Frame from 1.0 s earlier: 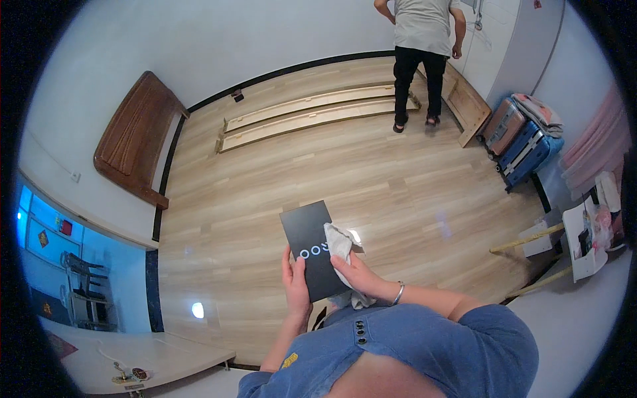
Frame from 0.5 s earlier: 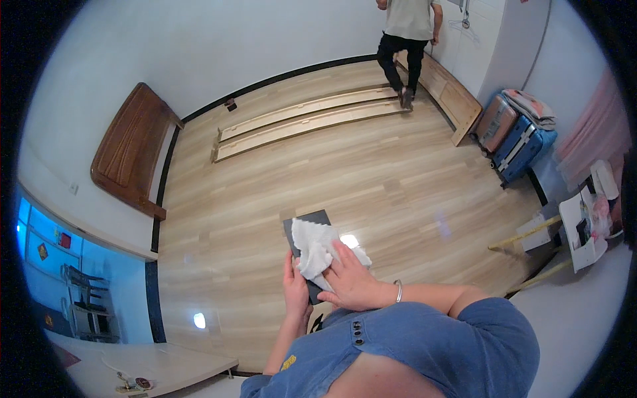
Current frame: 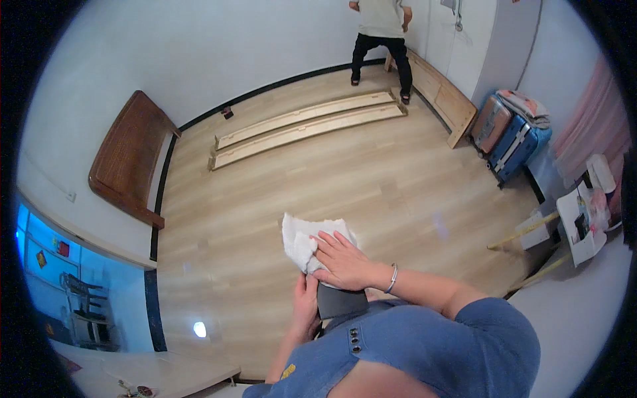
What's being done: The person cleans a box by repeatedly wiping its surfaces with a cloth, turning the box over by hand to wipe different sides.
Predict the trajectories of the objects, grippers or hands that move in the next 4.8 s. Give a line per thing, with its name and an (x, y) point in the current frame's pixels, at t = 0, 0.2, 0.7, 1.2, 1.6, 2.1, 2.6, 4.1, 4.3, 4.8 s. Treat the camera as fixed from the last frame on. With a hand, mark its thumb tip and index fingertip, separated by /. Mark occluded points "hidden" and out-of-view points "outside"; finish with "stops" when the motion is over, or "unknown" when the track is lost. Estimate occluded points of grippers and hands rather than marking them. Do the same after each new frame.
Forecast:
black iQOO phone box: (336, 287) (343, 280) (352, 276) (363, 266) (358, 265) (337, 263) (314, 261) (319, 281) (317, 289) (321, 287)
white cleaning cloth: (314, 242) (321, 234) (352, 233) (374, 217) (397, 294) (385, 283) (367, 285) (366, 284) (352, 278) (323, 249)
left hand: (314, 275)/(310, 263) (325, 281)/(318, 268) (334, 276)/(329, 256) (342, 270)/(343, 247) (333, 255)/(319, 218) (305, 243)/(299, 225) (287, 264)/(266, 247) (298, 287)/(283, 252) (299, 285)/(291, 246) (309, 280)/(304, 242)
right hand: (316, 274)/(313, 245) (316, 250)/(325, 237) (338, 226)/(345, 238) (383, 218)/(364, 220) (375, 263)/(354, 274) (369, 258)/(348, 274) (346, 252)/(335, 266) (360, 257)/(353, 259) (344, 270)/(341, 268) (307, 263)/(309, 248)

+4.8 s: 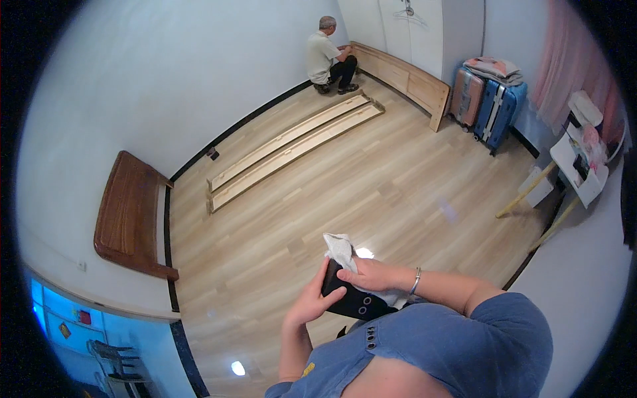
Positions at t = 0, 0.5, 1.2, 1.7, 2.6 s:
black iQOO phone box: (356, 295) (342, 315) (335, 342) (344, 337) (383, 270)
white cleaning cloth: (348, 259) (352, 301) (349, 321) (358, 316) (403, 256)
left hand: (344, 291)/(328, 257) (326, 315)/(312, 284) (321, 342)/(314, 319) (328, 337)/(322, 314) (373, 267)/(363, 242)
right hand: (339, 275)/(335, 262) (319, 295)/(317, 295) (387, 273)/(388, 280) (385, 287)/(391, 297) (391, 266)/(380, 263)

